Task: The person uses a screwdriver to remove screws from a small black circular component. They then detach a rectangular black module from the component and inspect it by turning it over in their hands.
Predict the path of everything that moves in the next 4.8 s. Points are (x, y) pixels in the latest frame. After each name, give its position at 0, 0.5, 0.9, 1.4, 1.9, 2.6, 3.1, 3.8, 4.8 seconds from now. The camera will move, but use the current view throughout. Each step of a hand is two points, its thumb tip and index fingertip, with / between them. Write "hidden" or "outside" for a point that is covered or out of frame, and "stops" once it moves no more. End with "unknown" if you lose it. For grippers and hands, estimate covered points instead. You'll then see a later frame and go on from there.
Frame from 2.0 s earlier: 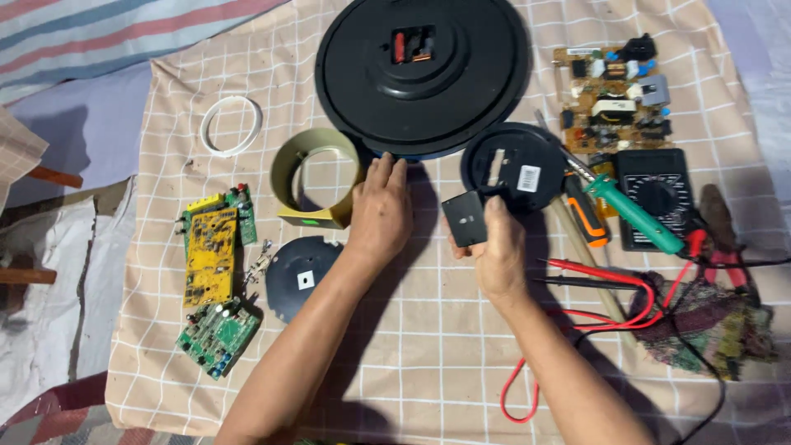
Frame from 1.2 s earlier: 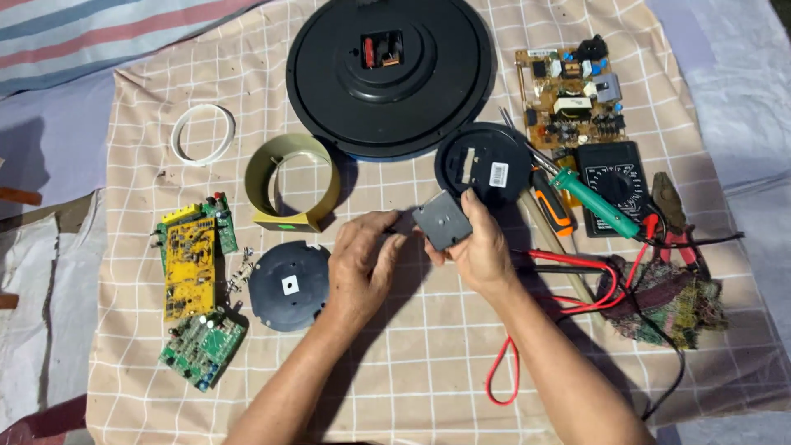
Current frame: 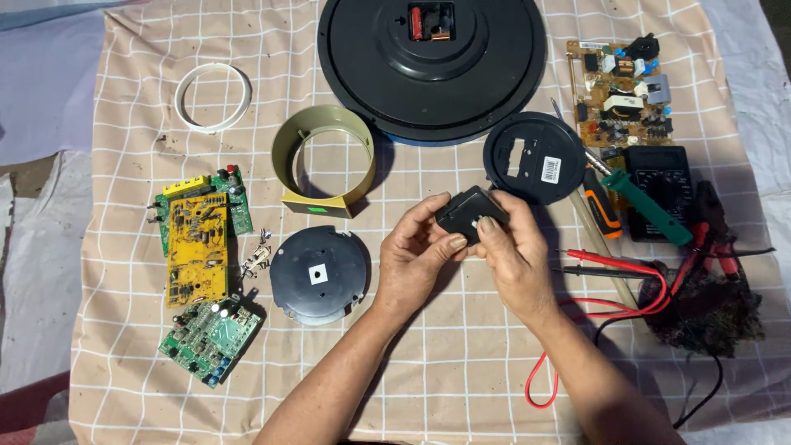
black square clock movement module: (471, 215) (473, 218) (473, 222) (458, 218) (452, 220) (468, 232) (468, 231) (469, 236) (472, 228)
left hand: (462, 239)/(444, 199) (475, 238)/(459, 204) (467, 233)/(457, 203) (455, 244)/(440, 196) (474, 254)/(434, 187) (479, 264)/(470, 201) (473, 259)/(474, 201) (482, 266)/(477, 211) (479, 259)/(470, 203)
right hand: (480, 214)/(479, 186) (487, 224)/(493, 188) (479, 234)/(488, 201) (465, 238)/(479, 229) (475, 245)/(482, 217) (486, 244)/(479, 209) (492, 240)/(484, 209) (489, 248)/(483, 212) (502, 241)/(489, 201)

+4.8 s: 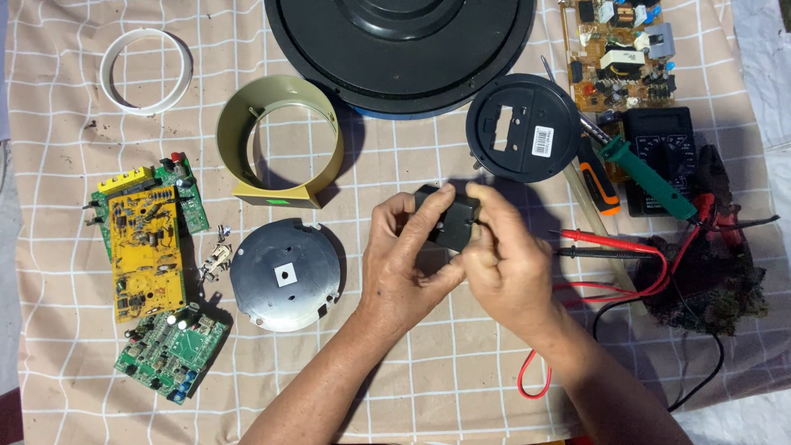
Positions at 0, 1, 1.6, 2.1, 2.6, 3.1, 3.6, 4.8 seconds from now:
black square clock movement module: (450, 220) (438, 217) (458, 230) (466, 229) (465, 229) (467, 231) (459, 229) (462, 223)
left hand: (459, 253)/(445, 192) (441, 241)/(430, 192) (425, 239)/(433, 224) (448, 247)/(452, 200) (459, 262)/(452, 209) (472, 269)/(456, 214) (471, 263)/(462, 224) (463, 254)/(451, 209)
right hand: (485, 232)/(468, 188) (465, 231)/(455, 201) (467, 237)/(477, 204) (475, 248)/(484, 188) (475, 259)/(481, 192) (494, 249)/(483, 192) (492, 254)/(476, 208) (481, 245)/(483, 187)

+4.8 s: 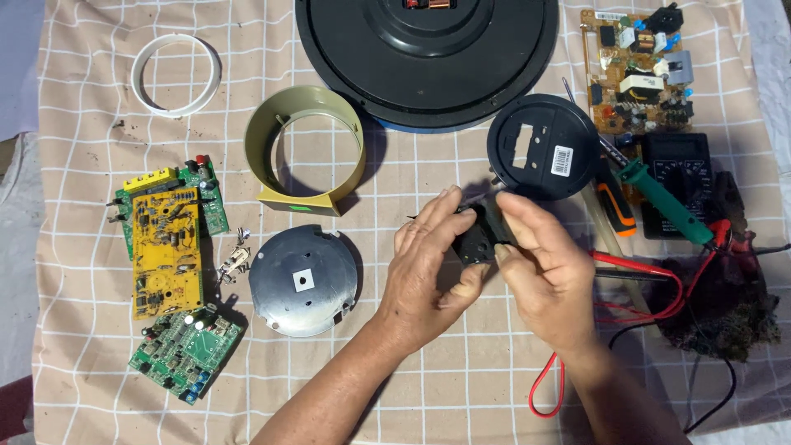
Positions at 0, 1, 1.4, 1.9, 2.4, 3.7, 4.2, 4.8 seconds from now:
black square clock movement module: (481, 230) (463, 228) (486, 233) (471, 231) (463, 235) (462, 242) (463, 243) (484, 236)
left hand: (480, 260)/(472, 215) (475, 249)/(433, 207) (485, 259)/(453, 216) (455, 243)/(451, 202) (454, 253)/(452, 202) (435, 232)/(444, 223) (444, 243)/(447, 237) (458, 260)/(451, 207)
right hand: (498, 252)/(502, 196) (484, 251)/(481, 221) (524, 232)/(522, 214) (491, 259)/(499, 230) (483, 267)/(488, 240) (474, 268)/(480, 249) (480, 275)/(487, 249) (504, 270)/(512, 246)

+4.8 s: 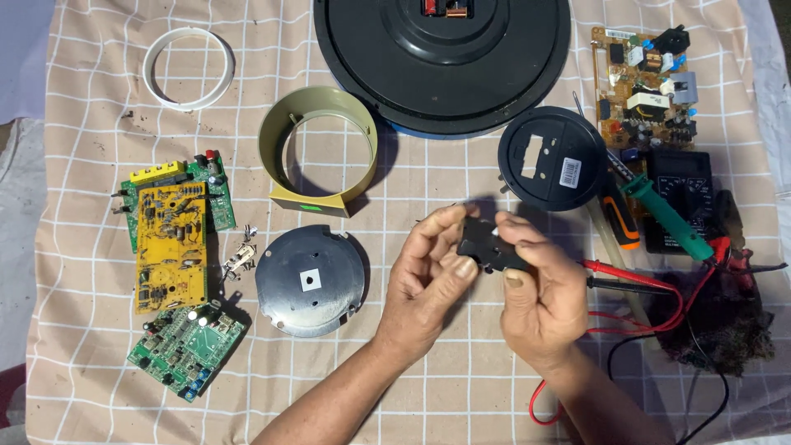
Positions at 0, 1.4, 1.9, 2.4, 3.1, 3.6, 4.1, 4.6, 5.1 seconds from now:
black square clock movement module: (496, 242) (483, 249) (488, 251) (491, 261) (475, 236) (496, 244) (483, 267) (479, 245) (486, 241)
left hand: (469, 265)/(462, 212) (464, 266)/(482, 215) (482, 282)/(500, 215) (479, 281)/(510, 224) (464, 257)/(470, 211) (488, 264)/(497, 219) (493, 275)/(510, 226) (468, 258)/(465, 204) (470, 252)/(457, 208)
right hand: (514, 277)/(522, 253) (494, 268)/(511, 212) (499, 267)/(503, 218) (500, 273)/(497, 220) (485, 250)/(499, 217) (497, 255)/(503, 223) (525, 257)/(508, 230) (504, 255)/(506, 224) (487, 257)/(511, 233)

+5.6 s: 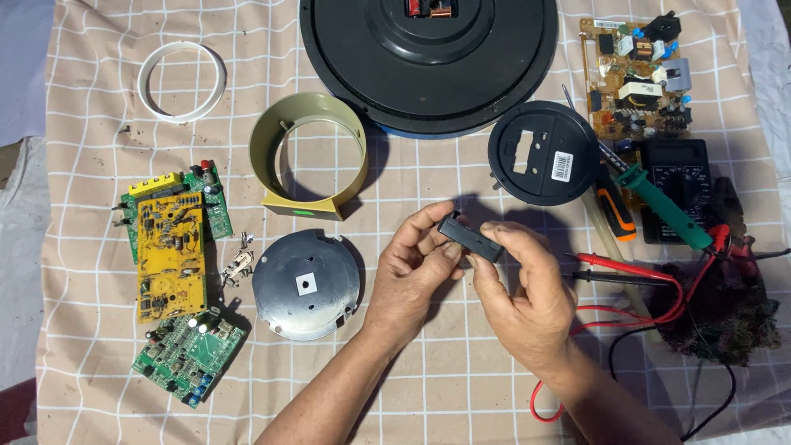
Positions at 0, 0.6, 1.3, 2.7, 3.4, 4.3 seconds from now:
right hand: (479, 255)/(500, 233) (473, 278)/(494, 232) (468, 269)/(497, 224) (468, 270)/(500, 228) (472, 272)/(494, 216) (465, 271)/(510, 221)

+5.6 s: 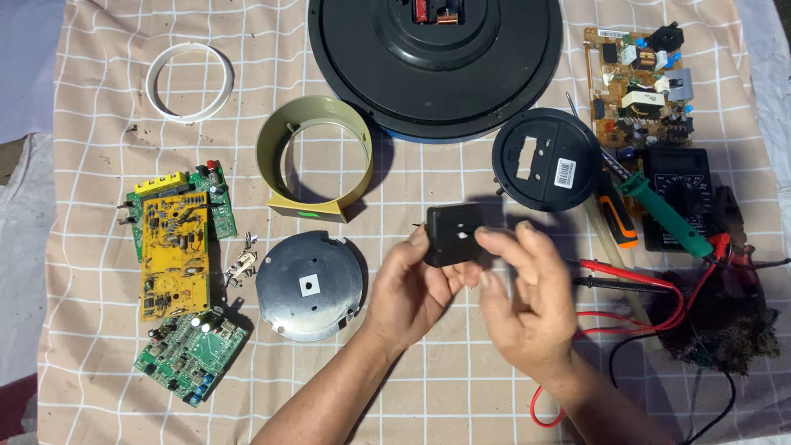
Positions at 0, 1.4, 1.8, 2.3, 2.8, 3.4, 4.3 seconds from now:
black square clock movement module: (455, 234) (471, 234) (482, 233) (474, 236) (472, 243) (466, 247) (488, 241)
left hand: (427, 239)/(459, 227) (494, 270)/(460, 212) (471, 259)/(450, 209) (468, 248)/(452, 208) (463, 255)/(453, 209) (456, 267)/(456, 213) (469, 263)/(459, 218)
right hand: (489, 282)/(526, 233) (519, 246)/(511, 218) (514, 230)/(507, 202) (502, 252)/(505, 223) (484, 261)/(492, 237) (483, 270)/(486, 242) (509, 245)/(500, 225)

